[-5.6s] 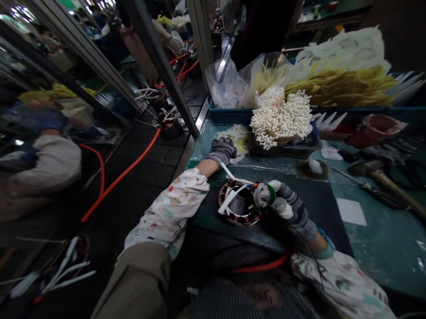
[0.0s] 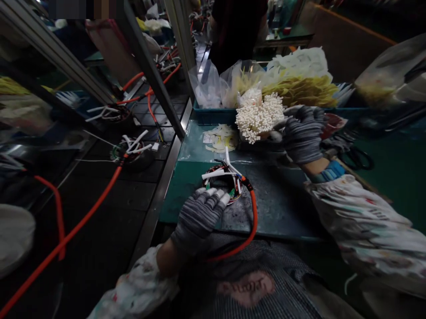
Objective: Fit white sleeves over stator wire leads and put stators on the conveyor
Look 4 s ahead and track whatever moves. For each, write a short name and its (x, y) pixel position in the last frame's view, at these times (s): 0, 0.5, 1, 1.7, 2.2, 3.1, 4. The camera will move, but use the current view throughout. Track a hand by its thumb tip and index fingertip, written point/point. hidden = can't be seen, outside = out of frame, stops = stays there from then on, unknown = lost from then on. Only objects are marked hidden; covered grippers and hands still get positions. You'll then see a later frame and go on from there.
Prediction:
thin white cable tie: hidden (253, 199) (237, 203) (237, 202) (235, 198) (233, 164) hidden
left hand: (218, 204)/(228, 195) (236, 202)/(230, 197) (236, 203)/(231, 197) (236, 204)/(235, 191) (237, 203)/(234, 194) (234, 206)/(232, 197) (227, 209)/(219, 198)
right hand: (267, 133)/(274, 130) (283, 171)/(293, 170) (248, 216)/(239, 205) (233, 197)/(231, 194) (238, 196)/(236, 196) (233, 167)/(231, 161) (244, 138)/(249, 131)

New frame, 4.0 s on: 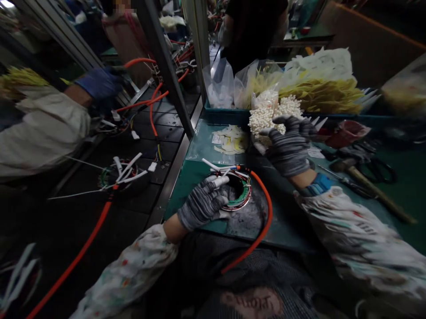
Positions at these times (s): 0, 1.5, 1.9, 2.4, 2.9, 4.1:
small white glue bottle: (303, 165) (303, 165) (303, 165) (303, 165) (303, 165) (304, 156)
thin white cable tie: hidden hidden (240, 182) (240, 206) (236, 206) hidden
left hand: (235, 214)/(227, 202) (240, 209)/(233, 201) (238, 211)/(235, 203) (240, 210)/(234, 202) (238, 211)/(238, 203) (229, 176)/(223, 168)

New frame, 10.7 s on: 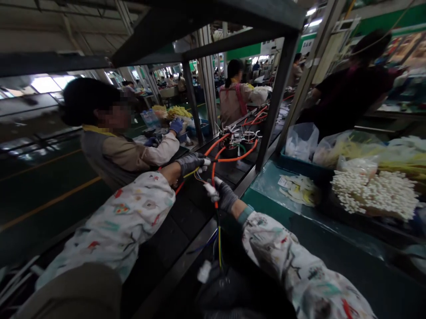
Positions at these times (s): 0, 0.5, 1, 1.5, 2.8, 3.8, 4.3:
copper-wound stator with orange cable: hidden (225, 164) (228, 185) (246, 188) (281, 235) (302, 232) (293, 230)
right hand: (211, 174)/(207, 184) (229, 216)/(223, 218) (294, 251)/(276, 254) (281, 258)/(262, 245) (296, 246)/(294, 249) (354, 271)/(357, 271) (364, 236)/(356, 241)

